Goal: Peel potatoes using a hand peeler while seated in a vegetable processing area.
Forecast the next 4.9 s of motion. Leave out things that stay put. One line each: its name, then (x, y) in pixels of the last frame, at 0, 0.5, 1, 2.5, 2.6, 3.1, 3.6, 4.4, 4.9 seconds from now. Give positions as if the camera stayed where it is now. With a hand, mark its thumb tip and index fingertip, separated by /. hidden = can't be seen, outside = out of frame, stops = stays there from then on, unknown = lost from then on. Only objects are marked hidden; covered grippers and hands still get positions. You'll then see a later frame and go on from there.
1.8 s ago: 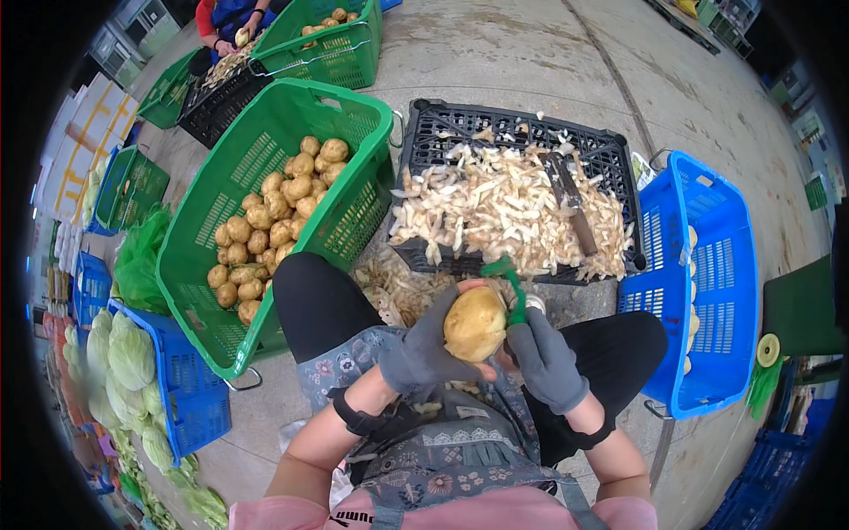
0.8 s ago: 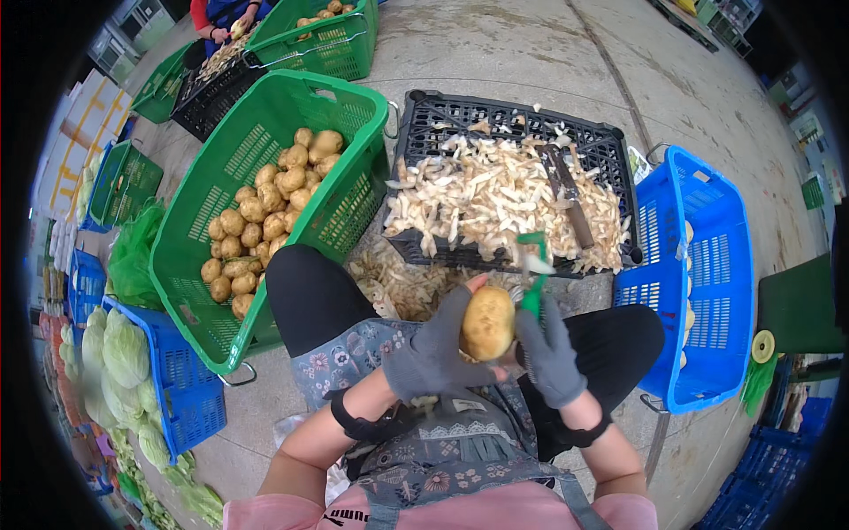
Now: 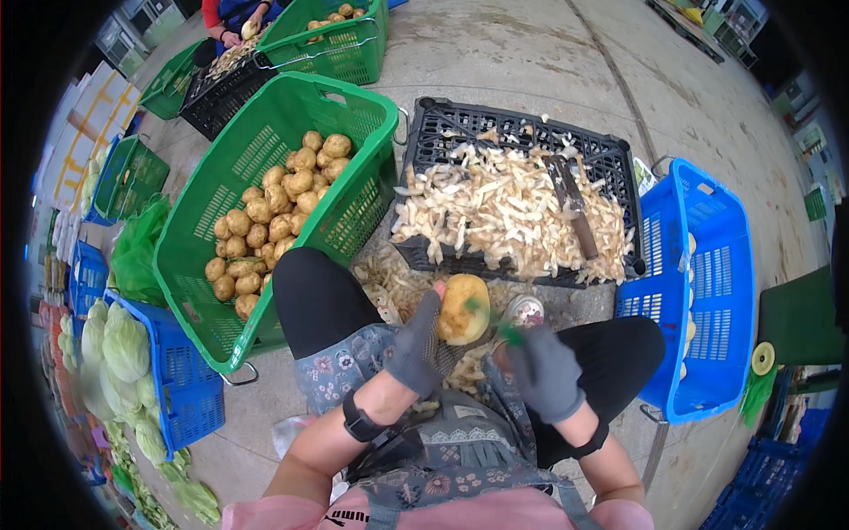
green hand peeler: (496, 325) (503, 313) (475, 338) (511, 320) (481, 348) (521, 287) (489, 325) (524, 297) (515, 260)
left hand: (428, 290)/(461, 290) (427, 294)/(464, 296) (438, 286)/(473, 287) (453, 299)/(476, 294) (437, 290)/(461, 289) (438, 295)/(463, 293) (440, 291)/(473, 302) (479, 315)/(468, 284) (438, 286)/(470, 290)
right hand: (508, 351)/(516, 330) (515, 333)/(523, 320) (498, 356)/(505, 340) (514, 356)/(518, 349) (499, 368)/(504, 359) (527, 328)/(539, 319) (499, 351)/(512, 345) (503, 360)/(509, 318) (498, 313)/(508, 292)

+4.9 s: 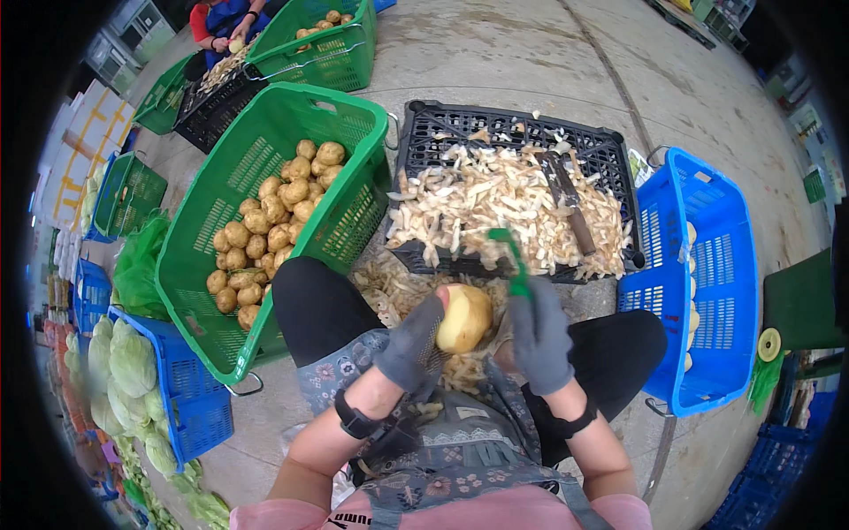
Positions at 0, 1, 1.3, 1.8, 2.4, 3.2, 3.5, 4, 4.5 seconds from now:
potato: (463, 318) (462, 326) (451, 325) (447, 318) (449, 308) (453, 326) (445, 314) (453, 321) (444, 337)
green hand peeler: (512, 261) (523, 291) (511, 274) (510, 271) (483, 322) (521, 271) (504, 302) (467, 334) (510, 279)
left hand: (436, 289)/(469, 293) (485, 365)/(455, 303) (482, 354)/(453, 294) (467, 352)/(447, 291) (417, 287)/(453, 283) (425, 312)/(452, 294) (404, 287)/(450, 289) (423, 295)/(456, 298) (401, 311)/(456, 311)
right hand: (497, 315)/(506, 294) (517, 340)/(525, 332) (519, 325)/(528, 321) (515, 323)/(526, 320) (499, 350)/(506, 331) (530, 303)/(540, 299) (514, 336)/(520, 329) (503, 345)/(510, 324) (519, 320)/(525, 321)

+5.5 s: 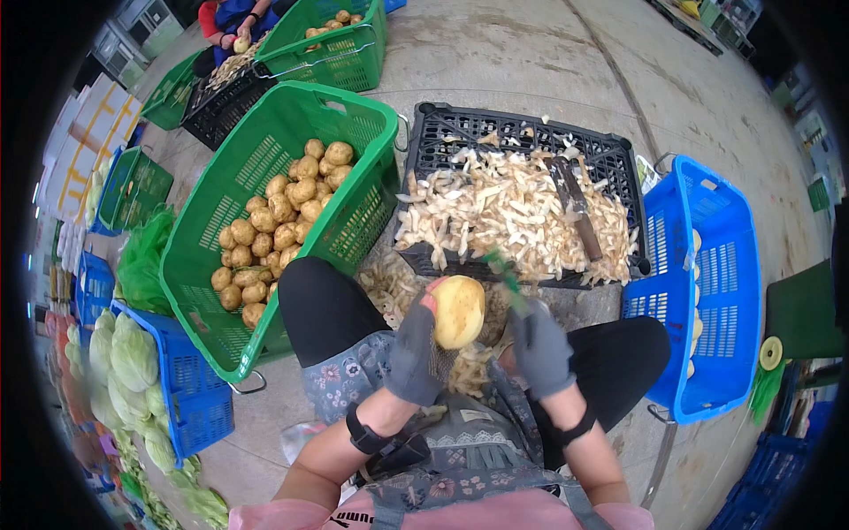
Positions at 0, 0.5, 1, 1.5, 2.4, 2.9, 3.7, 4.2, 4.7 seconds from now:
potato: (456, 311) (462, 316) (461, 319) (458, 346) (453, 341) (457, 357) (449, 368) (480, 345) (479, 340)
green hand peeler: (505, 278) (507, 303) (475, 335) (486, 338) (528, 290) (502, 363) (493, 316) (534, 296) (550, 334)
left hand: (423, 298)/(450, 286) (438, 309)/(460, 295) (436, 315)/(451, 292) (453, 365)/(444, 313) (417, 316)/(463, 316) (466, 402)/(474, 331) (411, 391)/(478, 351) (474, 372)/(494, 311) (503, 381)/(484, 305)
right hand: (507, 323)/(516, 312) (520, 341)/(529, 334) (494, 358)/(501, 348) (502, 361)/(515, 358) (535, 335)/(544, 314) (521, 396)/(518, 373) (509, 363)/(520, 351) (514, 348)/(520, 326) (504, 365)/(525, 327)

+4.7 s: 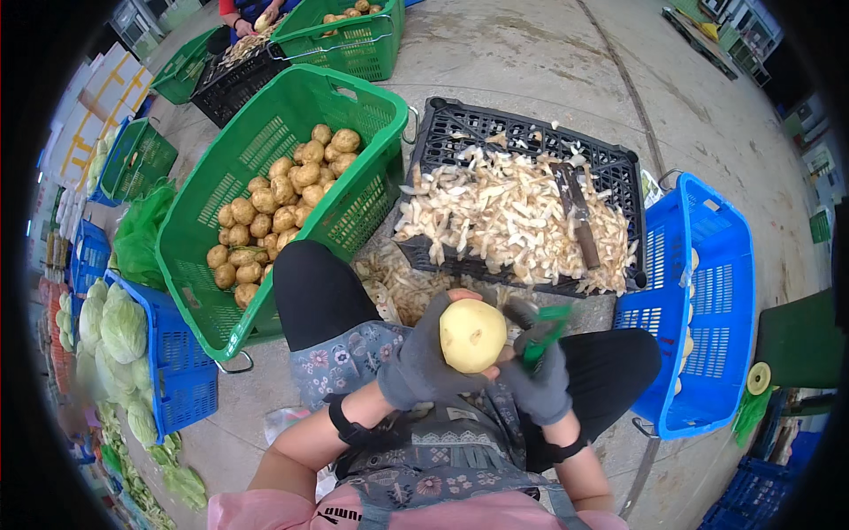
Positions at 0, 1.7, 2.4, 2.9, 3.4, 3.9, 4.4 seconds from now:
potato: (472, 335) (485, 350) hidden hidden hidden hidden hidden
green hand peeler: (544, 335) (565, 299) (587, 277) (470, 241) (475, 241) (466, 230) (453, 212)
potato: hidden hidden hidden hidden hidden (257, 203) (391, 228)
left hand: (493, 379)/(480, 300) (483, 398)/(505, 328) (417, 331)/(410, 323) (225, 290)/(226, 278) (298, 308)/(303, 296) (283, 249)/(260, 205) (395, 263)/(395, 206)
right hand: (495, 363)/(519, 326) (564, 348)/(563, 341) (586, 290)/(576, 298) (474, 263)/(468, 270) (477, 294)/(477, 264) (452, 255)/(450, 231) (443, 256)/(449, 231)

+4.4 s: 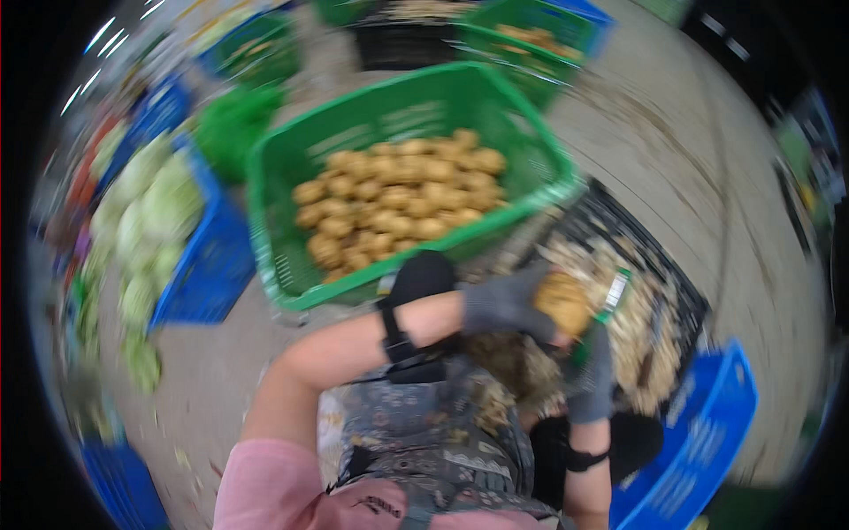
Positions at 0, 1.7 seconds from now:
green hand peeler: (601, 313) (578, 368)
potato: (562, 305) (554, 355)
left hand: (559, 341)/(567, 283) (540, 321)/(574, 341)
right hand: (574, 342)/(588, 324) (577, 400)/(586, 381)

